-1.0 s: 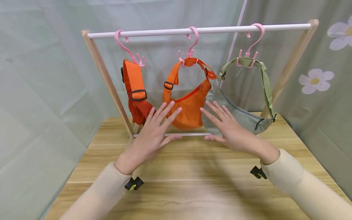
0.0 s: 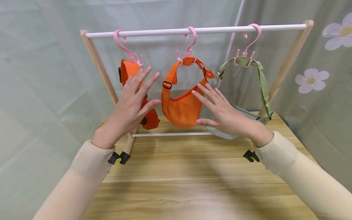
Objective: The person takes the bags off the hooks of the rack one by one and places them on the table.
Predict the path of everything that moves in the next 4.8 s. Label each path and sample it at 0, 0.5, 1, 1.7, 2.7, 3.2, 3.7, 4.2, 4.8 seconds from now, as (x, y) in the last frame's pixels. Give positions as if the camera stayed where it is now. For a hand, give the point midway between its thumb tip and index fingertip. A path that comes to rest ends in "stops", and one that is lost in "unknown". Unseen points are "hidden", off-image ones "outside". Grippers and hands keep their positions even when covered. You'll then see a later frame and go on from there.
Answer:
left hand: (153, 88) (133, 52) (123, 37) (120, 37) (123, 35) stops
right hand: (189, 109) (186, 107) (173, 100) (152, 89) (133, 68) (136, 69) (135, 65) (128, 58) (126, 56)

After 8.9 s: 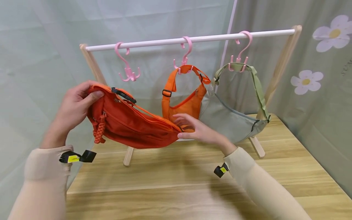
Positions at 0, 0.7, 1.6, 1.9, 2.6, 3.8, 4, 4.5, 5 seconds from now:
dark red waist bag: (133, 124) (129, 125) (125, 131) (123, 135) (122, 144) (122, 156) stops
left hand: (100, 91) (91, 96) (76, 110) (77, 113) (78, 128) (87, 146) (89, 146) (90, 139) (96, 124)
right hand: (168, 126) (167, 129) (164, 136) (157, 139) (151, 146) (151, 156) (149, 158) (149, 152) (155, 140)

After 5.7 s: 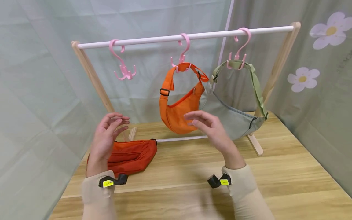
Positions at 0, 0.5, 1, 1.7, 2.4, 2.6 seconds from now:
left hand: (116, 117) (134, 119) (139, 116) (147, 99) (155, 87) (158, 83)
right hand: (183, 120) (198, 107) (206, 103) (207, 81) (198, 65) (197, 56)

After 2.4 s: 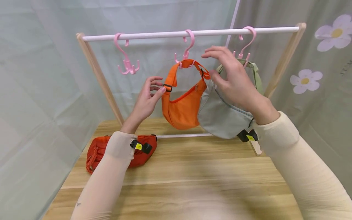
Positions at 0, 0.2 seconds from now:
right hand: (201, 63) (202, 53)

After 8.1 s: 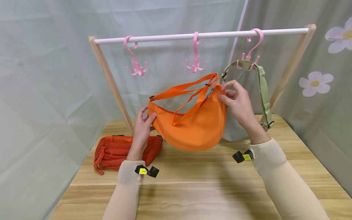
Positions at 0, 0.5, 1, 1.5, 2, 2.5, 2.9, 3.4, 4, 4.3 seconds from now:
orange crescent shoulder bag: (191, 128) (190, 138) (196, 148) (196, 158) (197, 162) stops
left hand: (147, 109) (148, 107) (151, 118) (156, 130) (158, 137) (158, 139) (158, 138) (165, 130) (168, 124) (169, 122)
right hand: (214, 93) (219, 110) (219, 123) (214, 132) (213, 136) (213, 140) (213, 141) (211, 137) (224, 126) (235, 119)

